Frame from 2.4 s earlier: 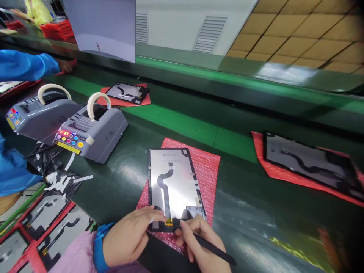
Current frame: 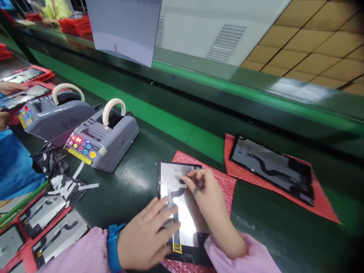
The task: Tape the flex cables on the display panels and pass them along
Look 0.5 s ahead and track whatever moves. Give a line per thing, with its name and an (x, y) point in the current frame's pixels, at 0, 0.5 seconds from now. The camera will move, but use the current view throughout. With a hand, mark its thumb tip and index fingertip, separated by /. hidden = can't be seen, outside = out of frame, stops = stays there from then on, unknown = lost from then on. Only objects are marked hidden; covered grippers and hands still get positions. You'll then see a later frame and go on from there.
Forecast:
black tweezers: (199, 187) (307, 259)
display panel with flex cable: (183, 210) (169, 130)
red bubble wrap bag: (193, 211) (182, 134)
left hand: (169, 249)/(180, 226) (185, 155)/(188, 140)
right hand: (184, 176)/(196, 183) (296, 243)/(300, 244)

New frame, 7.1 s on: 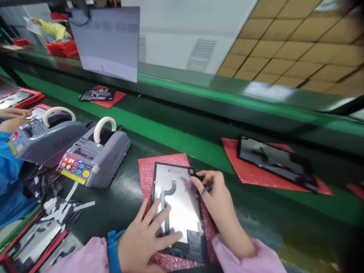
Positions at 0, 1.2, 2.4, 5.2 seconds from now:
black tweezers: (207, 187) (271, 233) outside outside
display panel with flex cable: (178, 210) (117, 103) stops
red bubble wrap bag: (172, 209) (115, 105) stops
display panel with flex cable: (276, 163) (252, 176) (175, 212) (187, 215)
red bubble wrap bag: (270, 167) (243, 165) (178, 201) (178, 201)
strip of white tape: hidden hidden (70, 189) (173, 258)
left hand: outside/(182, 232) (232, 173)/(199, 151) (69, 185)/(81, 188) (173, 269)/(182, 255)
right hand: (193, 176)/(203, 180) (255, 206)/(256, 210) (292, 260)/(282, 262) (197, 265)/outside

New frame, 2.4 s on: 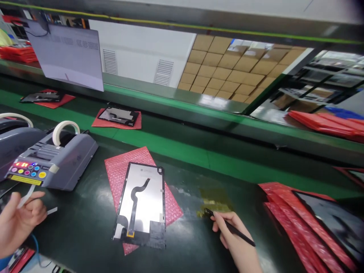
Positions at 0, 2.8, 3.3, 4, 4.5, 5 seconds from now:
black tweezers: (233, 229) (173, 258) (164, 229) (153, 194) (151, 188) (153, 172)
display panel with flex cable: (142, 203) (149, 202) (150, 205) (151, 206) (150, 201) (148, 201)
strip of white tape: (26, 197) (136, 239) (141, 257) (138, 200) (137, 196) hidden
left hand: (24, 192)/(41, 196) (135, 249)/(143, 234) (137, 258)/(150, 256) (152, 248)/(147, 221) (148, 229)/(146, 221) (143, 240)/(146, 221)
right hand: (214, 212)/(214, 220) (155, 239)/(155, 252) unknown

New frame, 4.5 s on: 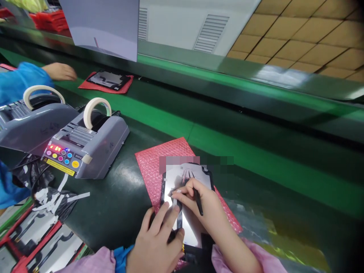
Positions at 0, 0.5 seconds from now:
black tweezers: (197, 197) (198, 175)
left hand: (187, 245)/(183, 231) (179, 253)/(184, 230)
right hand: (173, 193)/(192, 198) (187, 168)/(200, 173)

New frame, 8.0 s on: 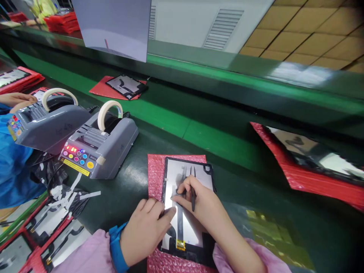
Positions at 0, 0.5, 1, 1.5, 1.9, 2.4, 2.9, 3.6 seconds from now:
black tweezers: (193, 193) (272, 243) outside outside outside (280, 227) outside outside
display panel with flex cable: (188, 209) (198, 217) (213, 221) (199, 98) (186, 85) stops
red bubble wrap bag: (182, 214) (189, 222) (197, 219) (192, 114) (199, 98) stops
display panel with flex cable: hidden hidden outside outside (346, 165) (284, 178) (197, 236) (216, 249)
red bubble wrap bag: hidden hidden outside outside (327, 176) (274, 163) (199, 207) (227, 228)
left hand: (171, 224)/(175, 210) (169, 256)/(176, 214) (180, 245)/(192, 215) (206, 114)/(201, 105) (253, 191)/(251, 197) (260, 174)/(262, 171) (179, 221)/(171, 197) (179, 219)/(163, 187)
right hand: (174, 196)/(185, 195) (244, 225)/(260, 225) unknown

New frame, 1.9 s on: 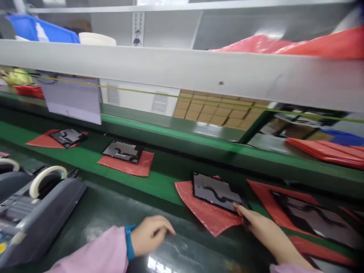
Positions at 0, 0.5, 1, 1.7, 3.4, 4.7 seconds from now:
black tweezers: (245, 222) (188, 263) outside outside outside outside
display panel with flex cable: (218, 193) (171, 215) outside outside outside outside
red bubble wrap bag: (209, 205) (156, 207) (118, 265) outside (132, 268) (132, 268)
left hand: (172, 231)/(175, 237) (166, 214)/(178, 209) outside/(112, 263) outside/(104, 251) outside unknown
right hand: (248, 219)/(231, 210) (177, 245)/(174, 235) outside outside outside outside

